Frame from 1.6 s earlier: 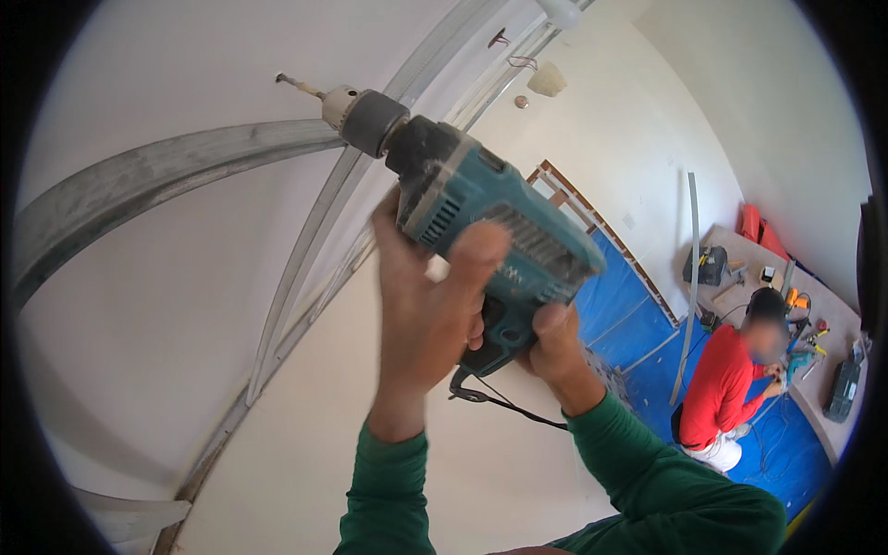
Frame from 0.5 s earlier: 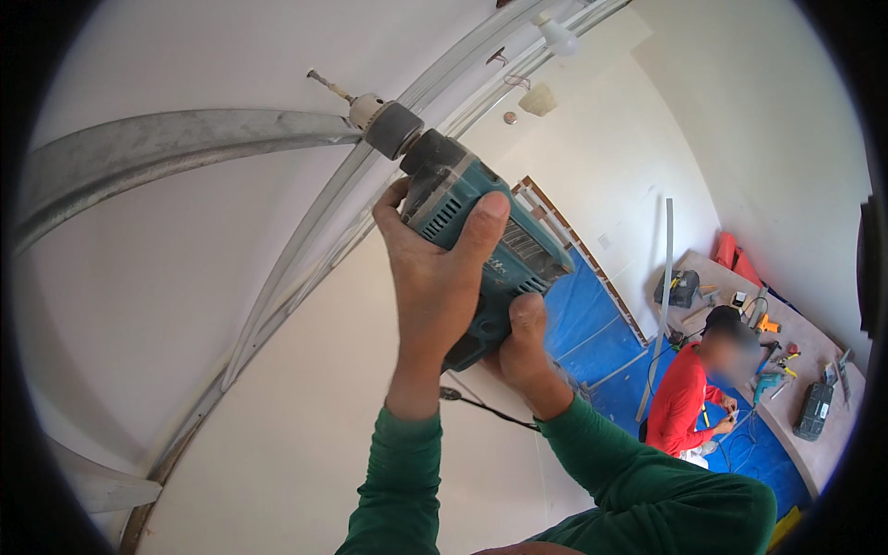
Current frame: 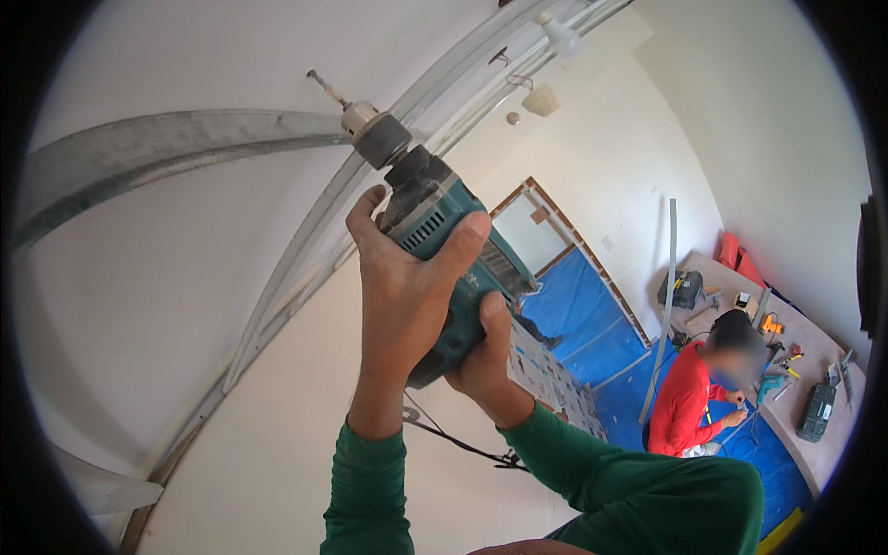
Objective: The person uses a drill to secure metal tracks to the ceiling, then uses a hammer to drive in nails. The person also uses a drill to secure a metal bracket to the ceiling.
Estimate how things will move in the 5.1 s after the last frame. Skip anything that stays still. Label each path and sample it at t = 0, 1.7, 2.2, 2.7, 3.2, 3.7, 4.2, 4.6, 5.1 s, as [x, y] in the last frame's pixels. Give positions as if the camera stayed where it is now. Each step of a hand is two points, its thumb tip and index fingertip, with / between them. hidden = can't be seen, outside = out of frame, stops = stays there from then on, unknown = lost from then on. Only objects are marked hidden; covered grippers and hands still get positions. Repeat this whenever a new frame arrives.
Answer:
teal corded power drill: [444, 229] [455, 237] [459, 223] stops
left hand: [483, 216]/[394, 202] [493, 238]/[442, 210] [484, 226]/[450, 196] [490, 220]/[454, 187] stops
right hand: [494, 297]/[444, 266] [453, 330]/[467, 285] [451, 318]/[463, 270] [461, 313]/[470, 266] [454, 317]/[461, 270] [455, 315]/[463, 264] [456, 314]/[469, 259] [456, 319]/[473, 253] [462, 317]/[471, 266]

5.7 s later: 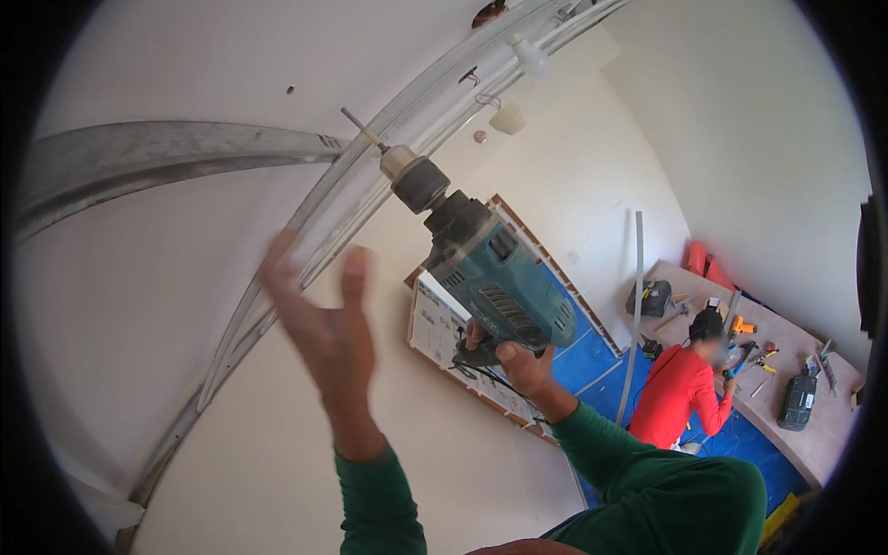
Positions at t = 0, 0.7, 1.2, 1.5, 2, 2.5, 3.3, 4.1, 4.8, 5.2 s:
teal corded power drill: [486, 264] [461, 266] [435, 260] [445, 255] [436, 259] [427, 265] [438, 258] [442, 261] [458, 241] [463, 240]
left hand: [350, 253]/[303, 235] [362, 213]/[295, 207] stops
right hand: [495, 348]/[479, 308] [498, 336]/[462, 291] [474, 326]/[434, 294] [484, 320]/[443, 290] [477, 321]/[431, 289] [468, 328]/[426, 296] [482, 327]/[434, 293] [480, 330]/[434, 289] [483, 330]/[472, 277] [498, 314]/[470, 282]

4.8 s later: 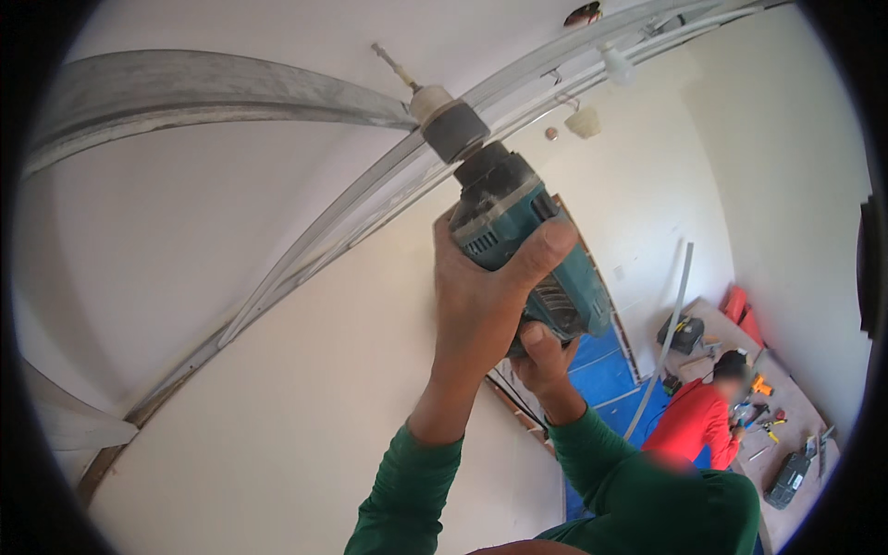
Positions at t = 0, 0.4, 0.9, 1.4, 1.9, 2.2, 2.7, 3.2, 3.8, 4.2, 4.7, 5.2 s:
teal corded power drill: [516, 233] [520, 233] [528, 225] [549, 208] [591, 202] [573, 214] [578, 218] [550, 215] [539, 224] [533, 227] stops
left hand: [566, 238]/[495, 211] [567, 218]/[502, 201] [572, 219]/[512, 192] [584, 195]/[525, 182] [382, 215]/[343, 215] [385, 204]/[348, 212] [392, 201]/[355, 205] stops
right hand: [521, 326]/[521, 271] [538, 313]/[517, 276] [542, 308]/[527, 264] [586, 286]/[565, 231] [644, 263]/[576, 244] [630, 273]/[556, 256] [630, 265]/[548, 246] [605, 255]/[525, 243] [595, 261]/[511, 252] [587, 268]/[503, 254] stops

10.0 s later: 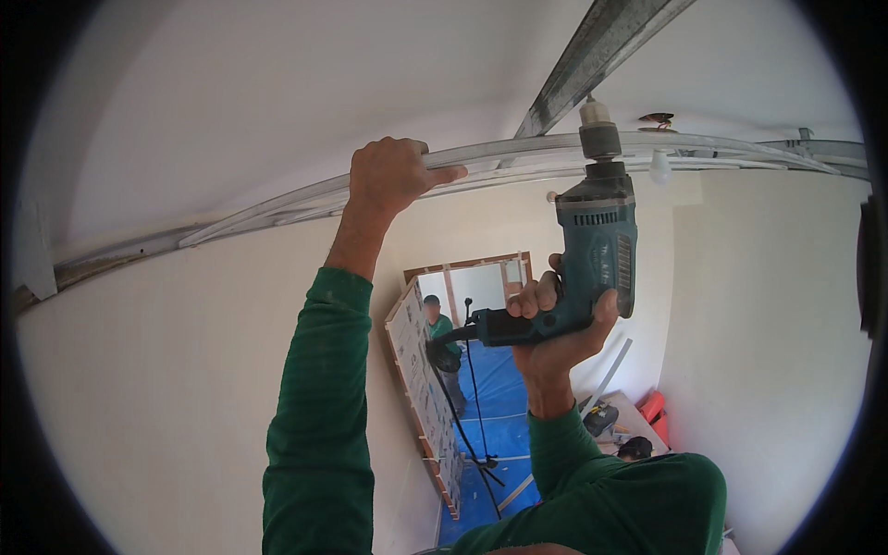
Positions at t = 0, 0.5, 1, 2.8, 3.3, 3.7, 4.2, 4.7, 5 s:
teal corded power drill: [597, 244] [597, 245] [597, 245] [610, 252] [628, 245] [640, 241] [627, 217] [617, 217] [614, 215]
right hand: [622, 291]/[555, 260] [623, 291]/[554, 258] [622, 292]/[554, 258] [636, 293]/[578, 251] unknown

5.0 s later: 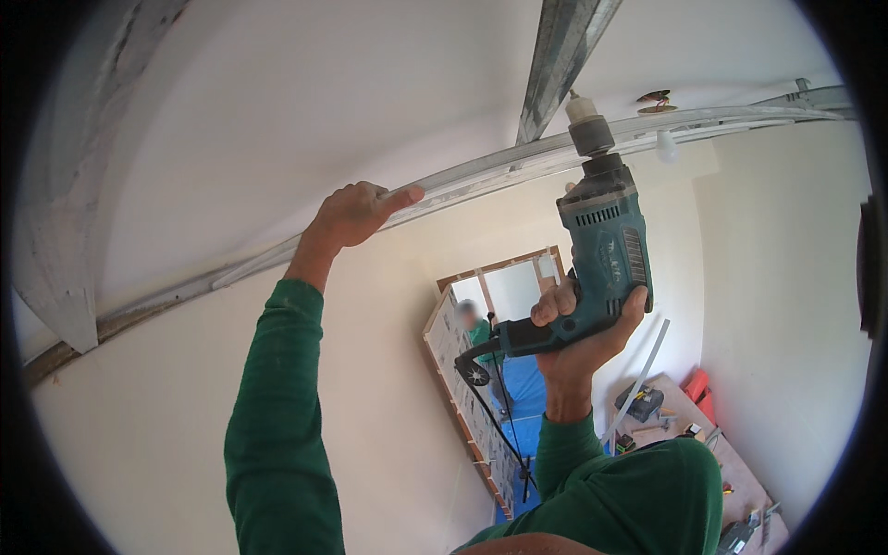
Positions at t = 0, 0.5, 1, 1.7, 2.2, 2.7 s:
right hand: [651, 290]/[577, 257] [651, 290]/[579, 248] [645, 288]/[574, 247] [649, 280]/[578, 242] [647, 280]/[576, 241] [641, 279]/[571, 239]

